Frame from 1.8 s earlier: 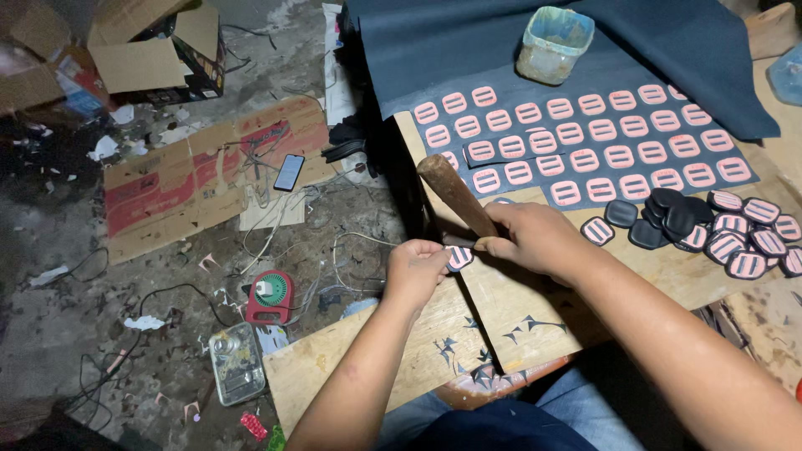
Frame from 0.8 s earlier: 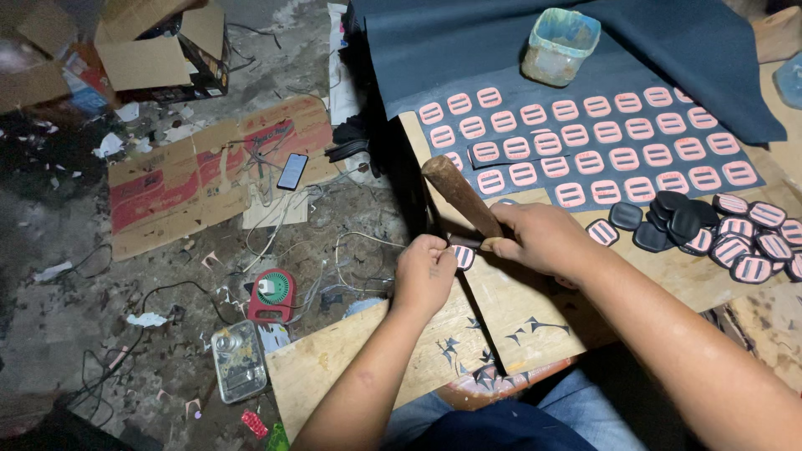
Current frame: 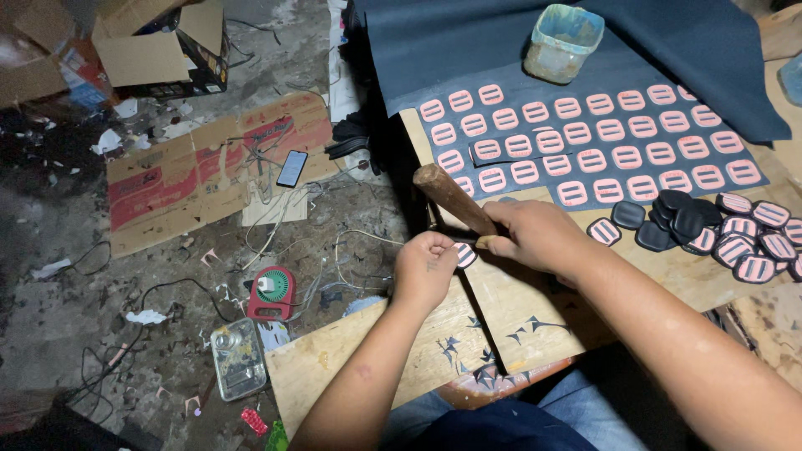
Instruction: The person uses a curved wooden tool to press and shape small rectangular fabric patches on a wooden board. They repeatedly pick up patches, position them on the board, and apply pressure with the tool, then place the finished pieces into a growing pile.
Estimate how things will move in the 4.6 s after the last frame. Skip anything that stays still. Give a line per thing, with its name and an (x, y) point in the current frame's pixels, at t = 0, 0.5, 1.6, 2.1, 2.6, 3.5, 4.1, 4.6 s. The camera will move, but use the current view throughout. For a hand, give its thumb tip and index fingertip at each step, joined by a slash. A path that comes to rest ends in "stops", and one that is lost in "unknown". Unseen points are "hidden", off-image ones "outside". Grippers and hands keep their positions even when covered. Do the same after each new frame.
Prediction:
wooden-handled hammer with curved metal head: (467, 209) (476, 208) (474, 206) (468, 204) (470, 205) (473, 212) (484, 201) (613, 336)
black fabric-covered pink buckle patch: (462, 254) (465, 256) (466, 257) (463, 258) (465, 257) (467, 257) (465, 255) (452, 324)
left hand: (456, 252)/(453, 250) (455, 251)/(450, 248) (456, 249)/(453, 250) (456, 253)/(452, 249) (455, 254)/(452, 251) (460, 251)/(456, 250) (462, 259)/(451, 247) (447, 333)/(447, 320)
right hand: (485, 247)/(487, 222) (492, 251)/(495, 227) (491, 250)/(493, 226) (482, 248)/(485, 221) (487, 248)/(494, 225) (495, 249)/(500, 227) (493, 246)/(497, 228) (561, 337)/(556, 301)

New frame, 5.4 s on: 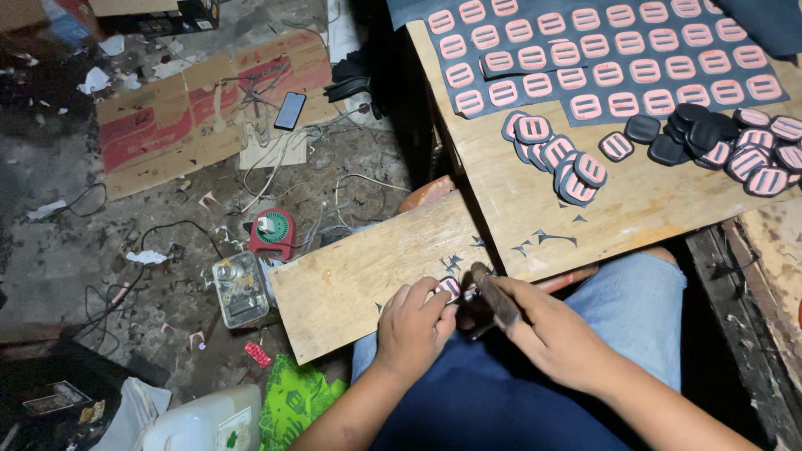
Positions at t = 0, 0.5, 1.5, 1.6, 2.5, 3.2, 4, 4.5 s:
wooden-handled hammer with curved metal head: (499, 304) (498, 297) (496, 287) (492, 291) (484, 282) (485, 288) (484, 282) (479, 279)
right hand: (504, 318)/(495, 284) (491, 315)/(475, 280) (492, 304)/(487, 270) (483, 307)/(476, 281) (473, 300)/(488, 305) (477, 304)/(473, 290) (481, 309)/(489, 309) (471, 295)/(474, 292)

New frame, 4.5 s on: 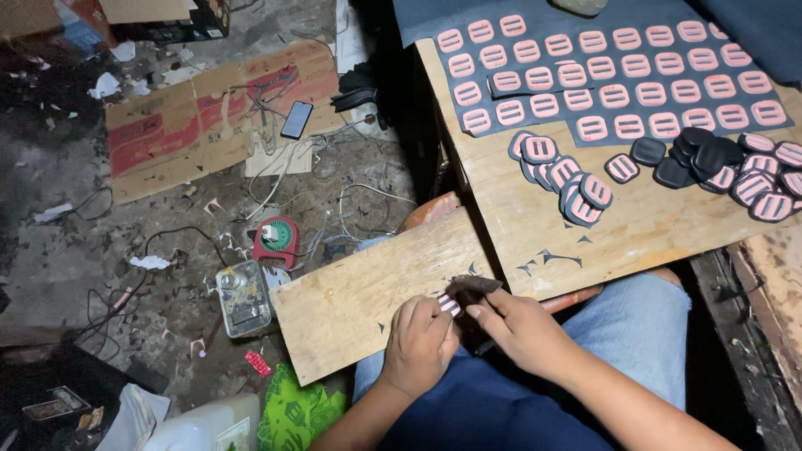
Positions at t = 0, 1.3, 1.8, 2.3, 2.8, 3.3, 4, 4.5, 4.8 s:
wooden-handled hammer with curved metal head: (484, 296) (576, 292) (589, 292) (591, 281) (584, 283) (584, 274) (584, 274) (575, 272) (572, 274)
black fabric-covered pink buckle patch: (447, 304) (475, 300) (484, 292) (475, 273) (479, 266) (536, 261) (680, 146) stops
black fabric-covered pink buckle patch: (595, 190) (595, 190) (595, 190) (595, 190) (595, 190) (595, 190) (596, 190) (488, 221) (460, 186)
left hand: (449, 328)/(449, 317) (478, 295)/(484, 294) (484, 290)/(487, 285) (468, 272)/(471, 266) (468, 273)/(470, 264) (512, 286)/(510, 265) (498, 275)/(500, 269) (489, 219)/(500, 224) (464, 182)/(461, 175)
right hand: (476, 312)/(478, 309) (551, 276)/(541, 291) (570, 264)/(557, 282) (564, 267)/(550, 271) (537, 282)/(539, 248) (541, 269)/(537, 254) (584, 210)/(597, 189) (551, 286)/(564, 243) (613, 312)/(614, 263)

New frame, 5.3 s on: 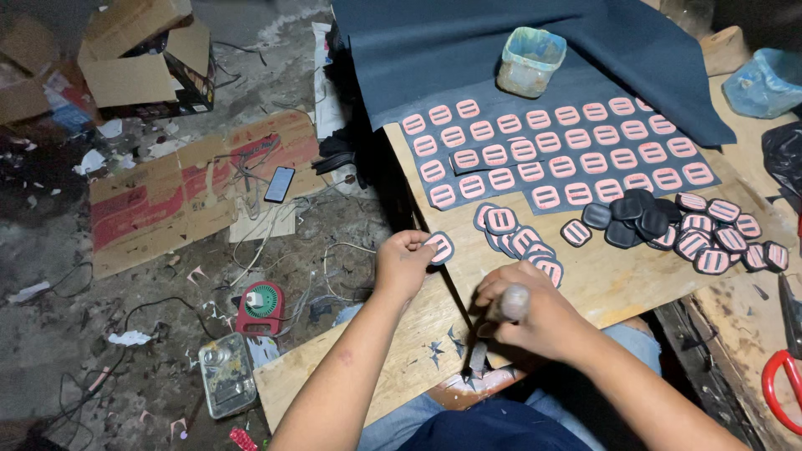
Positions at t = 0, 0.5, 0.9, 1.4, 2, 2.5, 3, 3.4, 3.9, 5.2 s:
wooden-handled hammer with curved metal head: (501, 318) (441, 182) (439, 202) (445, 203) (446, 200) (451, 206) (448, 202) (449, 204) (450, 203) (443, 203)
right hand: (490, 336)/(486, 304) (448, 229)/(461, 204) (454, 243)/(471, 222) (457, 246)/(474, 225) (452, 242)/(466, 219) stops

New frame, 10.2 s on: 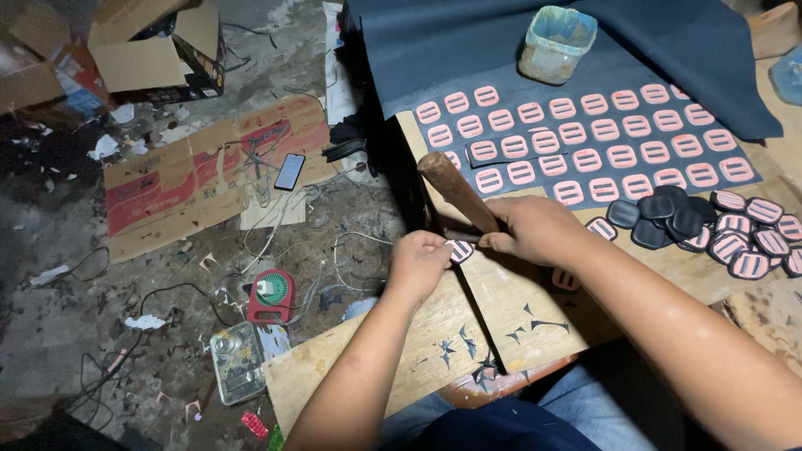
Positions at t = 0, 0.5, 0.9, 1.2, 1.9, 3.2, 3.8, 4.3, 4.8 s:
wooden-handled hammer with curved metal head: (466, 200) (476, 200) (469, 198) (471, 201) (459, 200) (468, 206) (459, 205) (509, 206) (590, 320)
black fabric-covered pink buckle patch: (459, 251) (457, 250) (457, 249) (458, 250) (458, 251) (458, 254) (461, 253) (452, 258) (443, 352)
left hand: (460, 237)/(455, 238) (450, 236)/(447, 232) (456, 233)/(454, 231) (455, 233)/(450, 232) (455, 238)/(453, 238) (448, 238)/(445, 240) (458, 246)/(452, 247) (444, 259)/(442, 242) (440, 354)/(440, 346)
right hand: (478, 245)/(478, 219) (481, 247)/(480, 215) (478, 245)/(474, 213) (479, 248)/(478, 216) (473, 245)/(471, 219) (482, 249)/(483, 225) (479, 247)/(476, 225) (499, 255)/(510, 236) (551, 333)/(544, 300)

